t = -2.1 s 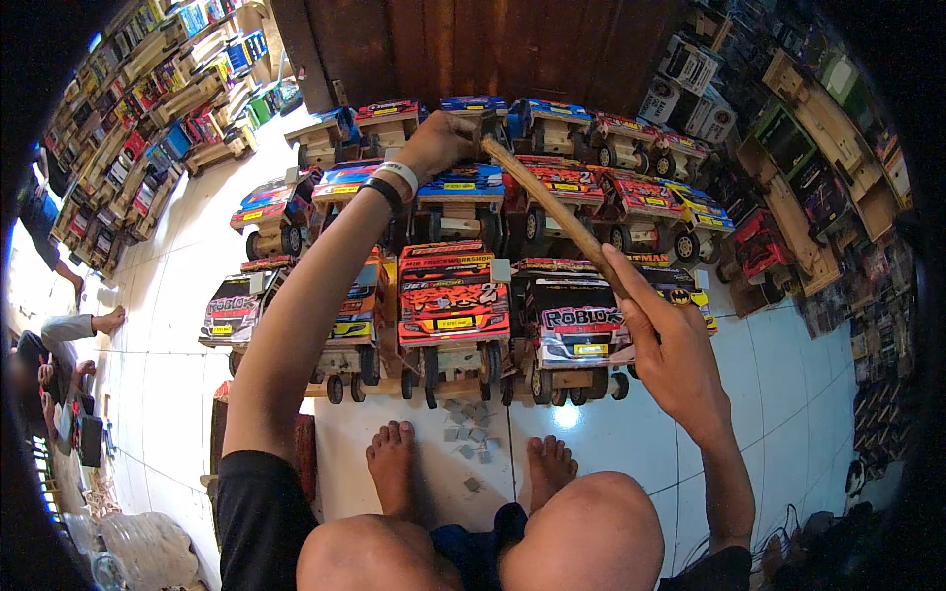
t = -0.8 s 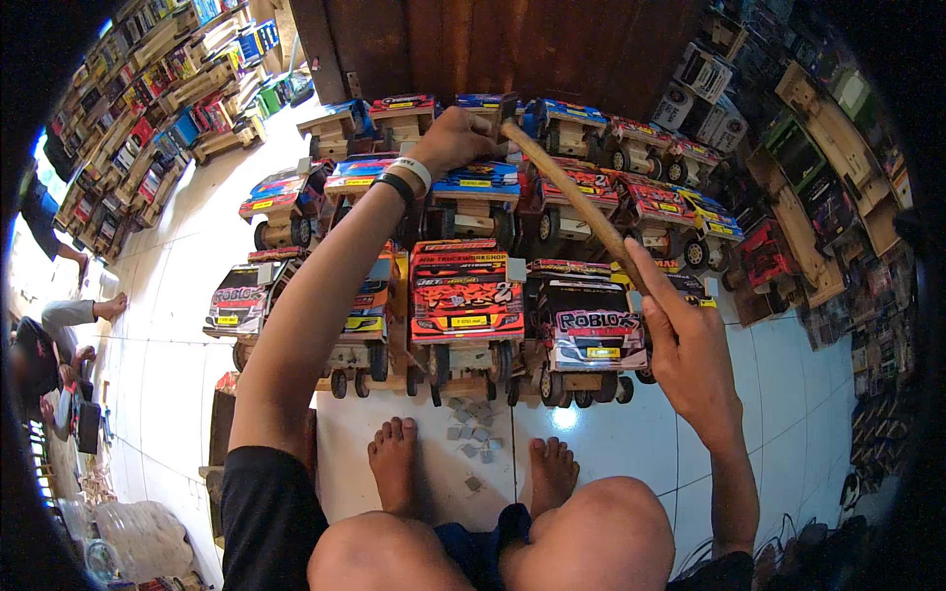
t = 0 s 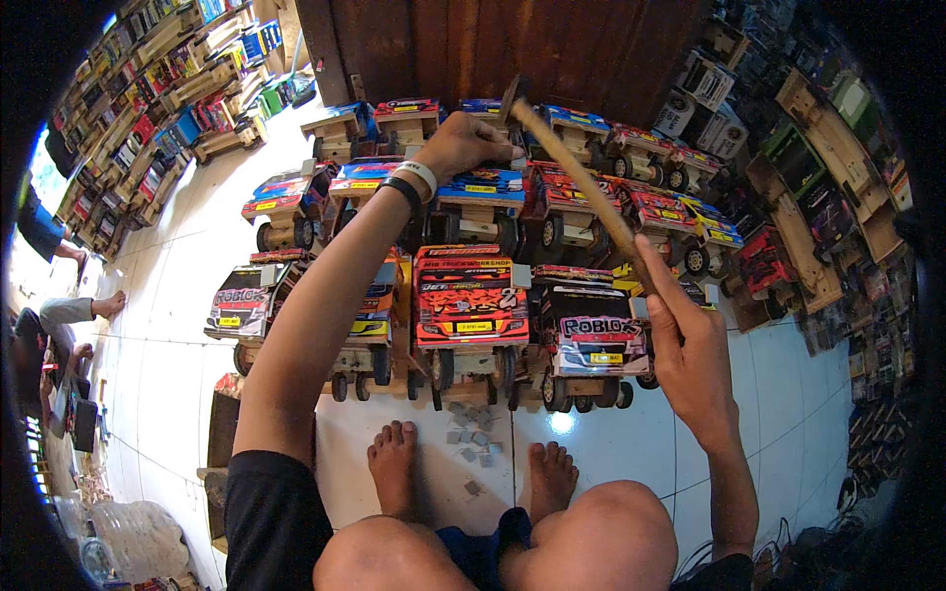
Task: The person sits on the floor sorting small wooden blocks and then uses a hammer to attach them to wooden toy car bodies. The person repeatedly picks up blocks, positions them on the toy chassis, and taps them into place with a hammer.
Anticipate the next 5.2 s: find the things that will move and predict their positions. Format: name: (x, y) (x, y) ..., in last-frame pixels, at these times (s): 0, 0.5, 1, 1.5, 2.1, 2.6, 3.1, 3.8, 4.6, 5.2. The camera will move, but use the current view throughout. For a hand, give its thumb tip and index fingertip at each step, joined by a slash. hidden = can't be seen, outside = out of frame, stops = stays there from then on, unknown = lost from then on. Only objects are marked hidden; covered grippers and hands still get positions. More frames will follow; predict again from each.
wooden-handled hammer: (590, 191) (647, 196) (702, 230) (706, 254) (730, 254) (726, 271) (710, 269) (666, 254) (676, 238) (660, 252)
small grey square block: hidden hidden hidden (469, 448) (493, 162) (580, 158) (594, 174) (593, 172) (593, 170) hidden
left hand: (512, 154)/(508, 157) (499, 118)/(494, 124) (482, 465)/(481, 448) (483, 458)/(482, 443) (493, 150)/(478, 157) (588, 162)/(576, 158) (599, 164)/(591, 168) (584, 162)/(582, 166) (592, 165)/(585, 165) (585, 160)/(585, 163)
right hand: (648, 304)/(639, 244) (692, 320)/(694, 260) (719, 354)/(728, 303) (719, 375)/(730, 325) (731, 380)/(741, 332) (728, 388)/(739, 340) (720, 380)/(731, 330) (697, 341)/(699, 289) (700, 336)/(702, 283) (696, 329)/(699, 276)

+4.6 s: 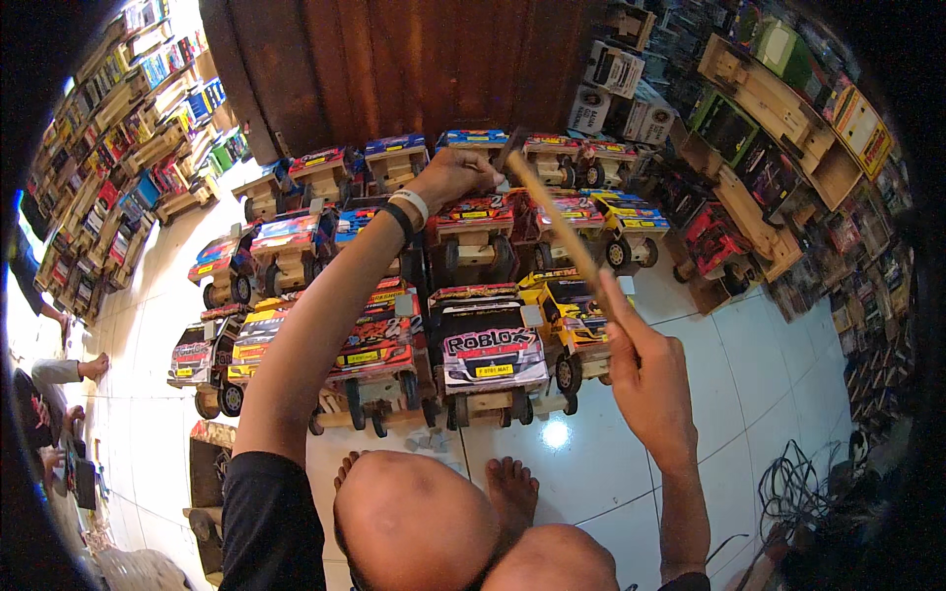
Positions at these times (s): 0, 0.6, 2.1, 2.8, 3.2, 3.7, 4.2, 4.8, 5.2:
wooden-handled hammer: (569, 236) (553, 255) (610, 229) (711, 272) (685, 273) (685, 274) (690, 274) (676, 264) (655, 267)
small grey square block: hidden hidden hidden hidden (391, 466) (399, 478) (414, 313) (576, 194) (573, 192)
left hand: (498, 180)/(491, 182) (493, 176)/(494, 179) (508, 182)/(497, 181) (399, 491)/(402, 478) (397, 475)/(397, 457) (396, 482)/(398, 462) (407, 322)/(412, 296) (571, 184)/(565, 186) (572, 185)/(569, 186)
right hand: (614, 332)/(607, 277) (607, 325)/(599, 270) (650, 335)/(651, 276) (707, 375)/(726, 330) (687, 378)/(706, 331) (690, 382)/(706, 339) (691, 378)/(705, 333) (683, 358)/(693, 315) (670, 355)/(680, 309)

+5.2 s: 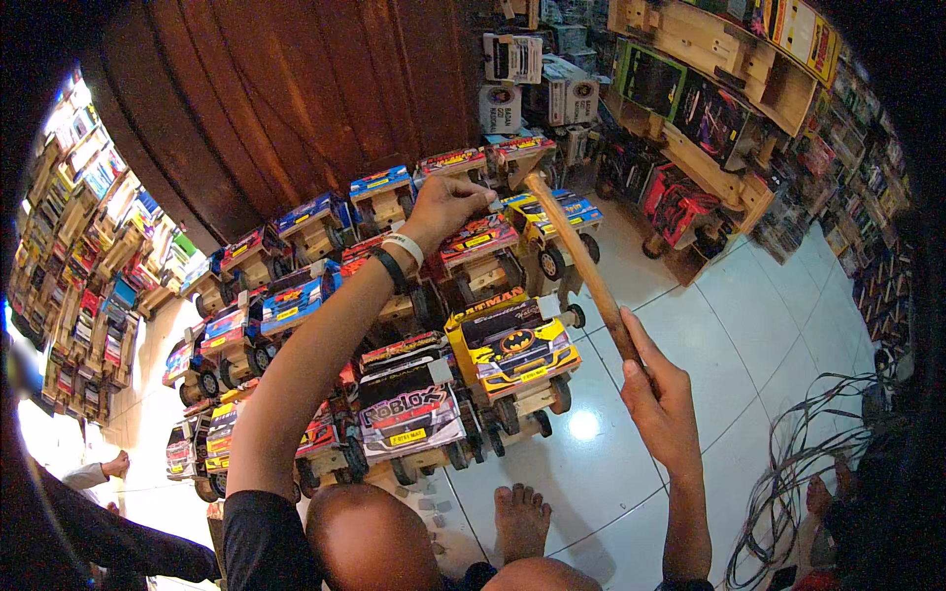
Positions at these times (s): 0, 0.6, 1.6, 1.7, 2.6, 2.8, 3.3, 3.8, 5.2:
wooden-handled hammer: (587, 270) (554, 268) (593, 243) (573, 263) (554, 269) (551, 262) (547, 272) (557, 264) (585, 245)
left hand: (491, 198)/(491, 199) (488, 196)/(489, 194) (494, 196)/(494, 192) (495, 194)/(495, 190) (492, 191)/(494, 192) (485, 192)/(487, 192) (470, 201)/(481, 197) (493, 197)/(496, 196) (497, 192)/(501, 192)
right hand: (625, 366)/(627, 310) (613, 361)/(606, 303) (634, 350)/(630, 290) (629, 349)/(622, 290) (626, 359)/(611, 306) (615, 363)/(607, 307) (598, 366)/(594, 301) (618, 360)/(611, 302) (628, 346)/(618, 288)

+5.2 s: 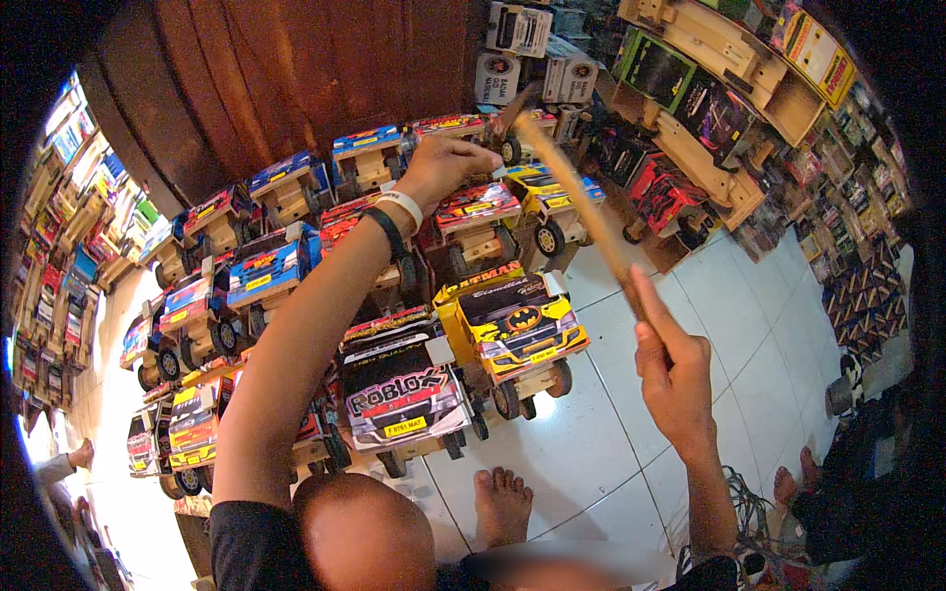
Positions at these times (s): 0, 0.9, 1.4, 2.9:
wooden-handled hammer: (596, 223) (659, 226) (677, 261) (673, 258)
left hand: (491, 162)/(494, 163) (500, 170)/(501, 146) (386, 544)/(390, 527) (577, 164)/(573, 165)
right hand: (633, 330)/(628, 270) (687, 327)/(691, 276) (686, 350)/(699, 303) (681, 341)/(687, 299)

